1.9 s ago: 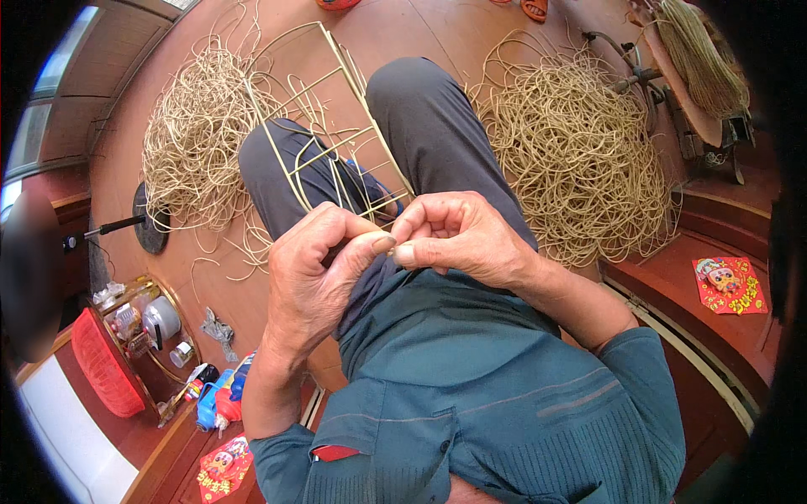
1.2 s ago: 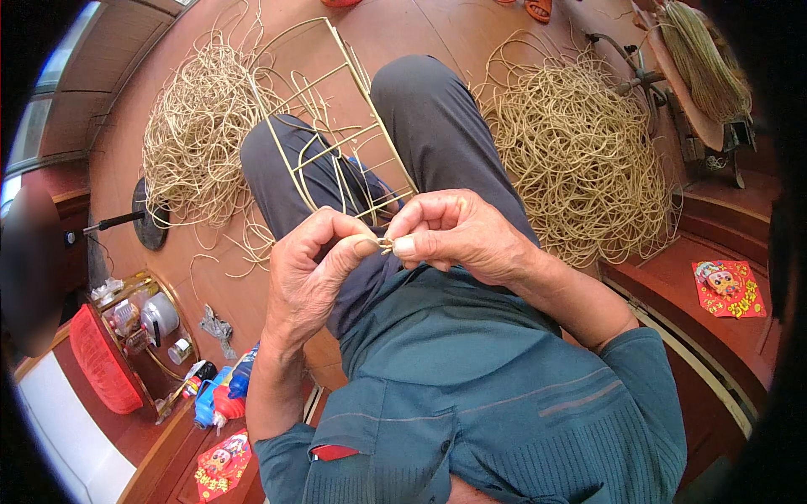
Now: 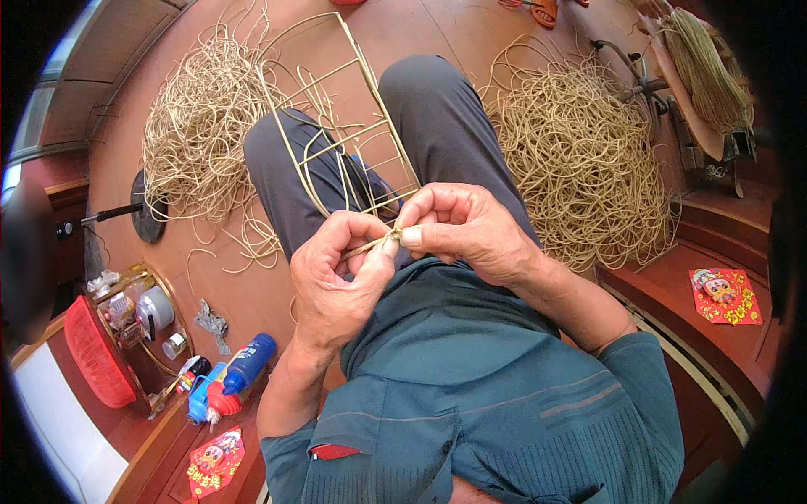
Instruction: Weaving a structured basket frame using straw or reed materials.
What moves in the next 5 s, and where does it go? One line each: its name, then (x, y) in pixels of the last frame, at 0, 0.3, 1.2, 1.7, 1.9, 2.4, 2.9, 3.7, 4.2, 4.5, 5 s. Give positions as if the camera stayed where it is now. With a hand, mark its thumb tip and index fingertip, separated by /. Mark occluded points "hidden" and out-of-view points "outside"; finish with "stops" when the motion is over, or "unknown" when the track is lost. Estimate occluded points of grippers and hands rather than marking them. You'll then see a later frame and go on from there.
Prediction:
long straw cord: (392, 236) (393, 235) (401, 239) (405, 236) (403, 241) (414, 243) (386, 251) (377, 259) (379, 269) (385, 277) (376, 276)
left hand: (389, 243)/(386, 235) (385, 241)/(382, 237) (395, 248)/(390, 242) (387, 240)/(395, 236) (387, 237)/(399, 230) (401, 241)/(403, 235) (379, 243)/(376, 241) (363, 247)/(362, 245) (363, 257)/(363, 254) (373, 267)/(371, 261) (373, 261)/(370, 260)
right hand: (408, 231)/(400, 230) (409, 234)/(401, 231) (412, 244)/(409, 235) (416, 237)/(420, 229) (416, 238)/(420, 230) (422, 238)/(423, 235) (401, 248)/(403, 238) (394, 258)/(394, 248) (397, 265)/(394, 257) (399, 271)/(394, 266) (396, 265)/(390, 259)

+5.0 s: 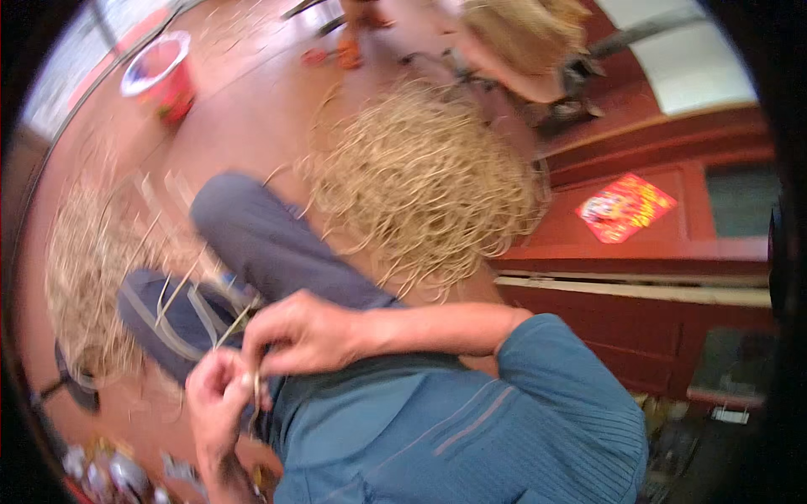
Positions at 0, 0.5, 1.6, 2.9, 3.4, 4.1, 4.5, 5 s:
long straw cord: (257, 382) (259, 348) (269, 341) (266, 334) (258, 330) (249, 334) (225, 327) (211, 307)
left hand: (250, 370)/(249, 370) (241, 343)/(249, 343) (263, 351)/(263, 341) (261, 343)/(257, 338) (254, 341)/(250, 337) (245, 348)/(238, 336) (216, 339)/(207, 334) (197, 319)/(184, 317)
right hand: (267, 368)/(260, 364) (270, 343)/(262, 334) (282, 337)/(272, 330) (275, 326)/(276, 313) (269, 330)/(265, 318) (256, 333)/(250, 320) (227, 327)/(218, 315) (220, 297)/(219, 295)

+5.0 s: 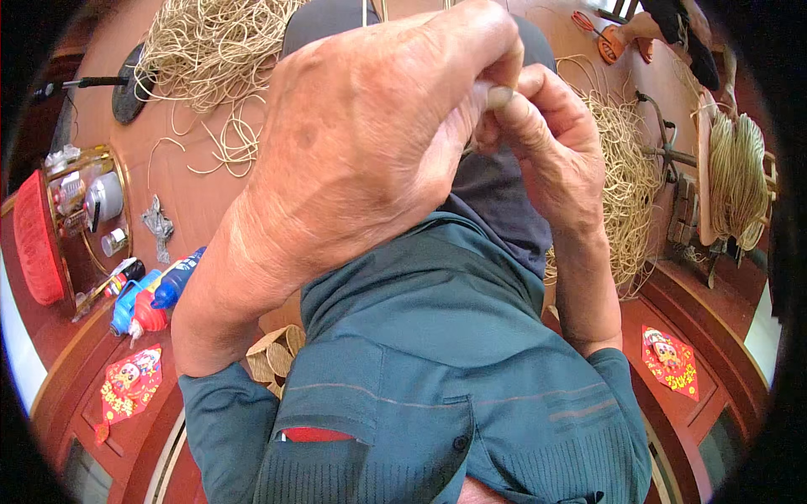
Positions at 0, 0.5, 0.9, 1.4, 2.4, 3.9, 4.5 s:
long straw cord: (497, 96) (453, 162) (446, 155) (462, 151) (411, 144) (388, 133) (384, 123)
left hand: (488, 88)/(490, 70) (434, 177)/(451, 141) (427, 167)/(420, 161) (427, 135)/(436, 208) (395, 156)/(388, 162) (360, 125)/(357, 120) (383, 98)/(376, 94)
right hand: (503, 99)/(481, 96) (476, 165)/(460, 165) (470, 157)/(453, 156) (484, 148)/(466, 148) (451, 145)/(440, 153) (402, 153)/(385, 156) (397, 156)/(390, 142)

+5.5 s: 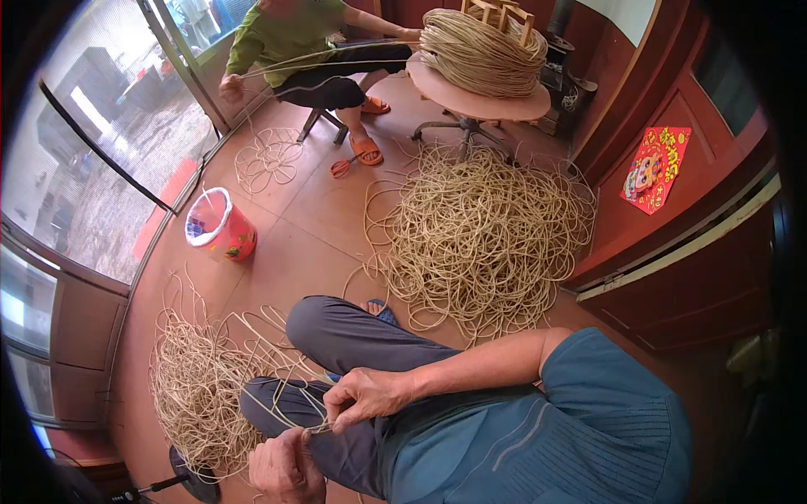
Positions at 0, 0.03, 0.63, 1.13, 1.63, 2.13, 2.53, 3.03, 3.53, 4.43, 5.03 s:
wire basket frame: (275, 372) (275, 372) (275, 372) (275, 372) (275, 372) (275, 372) (275, 372) (275, 371) (291, 370) (290, 362) (292, 362)
long straw cord: (317, 428) (317, 428) (312, 425) (312, 426) (312, 424) (309, 431) (284, 381) (290, 357) (307, 380) (290, 370) (293, 370)
left hand: (305, 433)/(300, 431) (305, 433)/(299, 431) (299, 431)/(294, 427) (295, 431)/(291, 435) (292, 431)/(289, 434) (293, 434)/(289, 436) (278, 385)/(270, 387) (274, 371)/(265, 371) (284, 391)/(279, 393) (284, 369)/(278, 369) (282, 372)/(278, 370)
right hand: (339, 431)/(338, 425) (339, 430)/(338, 425) (334, 424)/(337, 423) (336, 427)/(336, 424) (336, 425)/(336, 422) (334, 426)/(330, 423) (328, 341)/(322, 335) (311, 358)/(312, 356) (334, 383)/(332, 375) (295, 375)/(312, 355) (294, 379)/(317, 366)

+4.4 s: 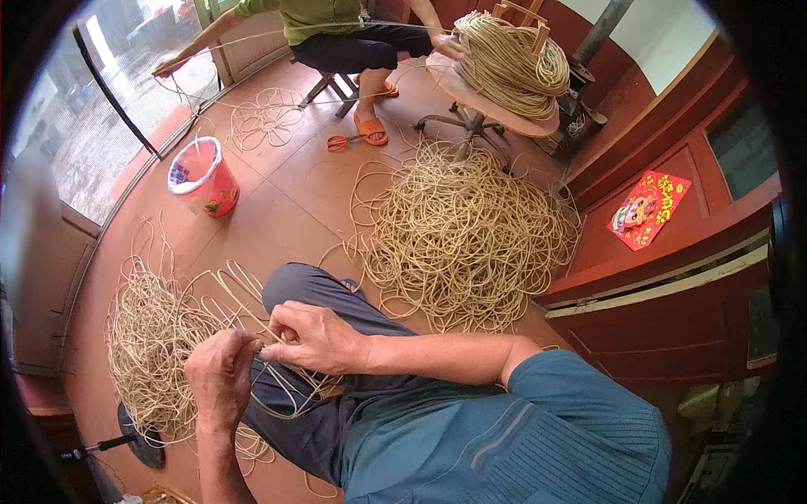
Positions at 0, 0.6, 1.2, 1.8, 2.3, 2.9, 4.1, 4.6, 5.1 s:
wire basket frame: (262, 338) (263, 338) (261, 339) (263, 338) (263, 338) (263, 339) (247, 347) (254, 348) (261, 349)
long straw cord: (261, 346) (263, 347) (262, 350) (262, 351) (262, 352) (261, 354) (238, 318) (221, 282) (226, 295)
left hand: (254, 344)/(248, 343) (252, 347)/(248, 345) (253, 350)/(248, 350) (254, 351)/(248, 350) (254, 351)/(248, 352) (254, 354)/(248, 355) (221, 307)/(205, 307) (210, 272)/(199, 273) (204, 276)/(196, 283)
right hand: (265, 353)/(285, 332) (263, 357)/(288, 345) (264, 359)/(286, 349) (263, 360)/(289, 349) (263, 360)/(286, 350) (262, 362)/(283, 353) (274, 350)/(301, 340) (302, 356)/(326, 347) (301, 358)/(325, 349)

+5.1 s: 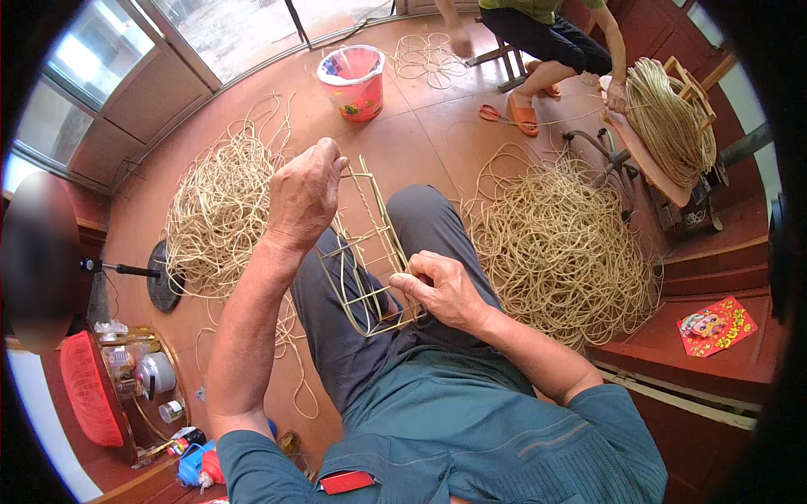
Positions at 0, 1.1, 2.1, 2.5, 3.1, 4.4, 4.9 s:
long straw cord: (357, 186) (332, 167) (325, 174) (332, 186) (343, 199) (248, 266) (240, 292)
left hand: (345, 158)/(332, 161) (326, 159)/(320, 164) (314, 172)/(310, 176) (328, 196)/(326, 182) (343, 201)/(338, 217) (172, 384)/(188, 375) (152, 438)/(153, 444)
right hand: (395, 280)/(418, 284) (344, 175)/(348, 171) (340, 177)/(346, 174) (340, 178)/(345, 176) (350, 181)/(350, 177) (353, 175)/(367, 173) (355, 173)/(369, 173)

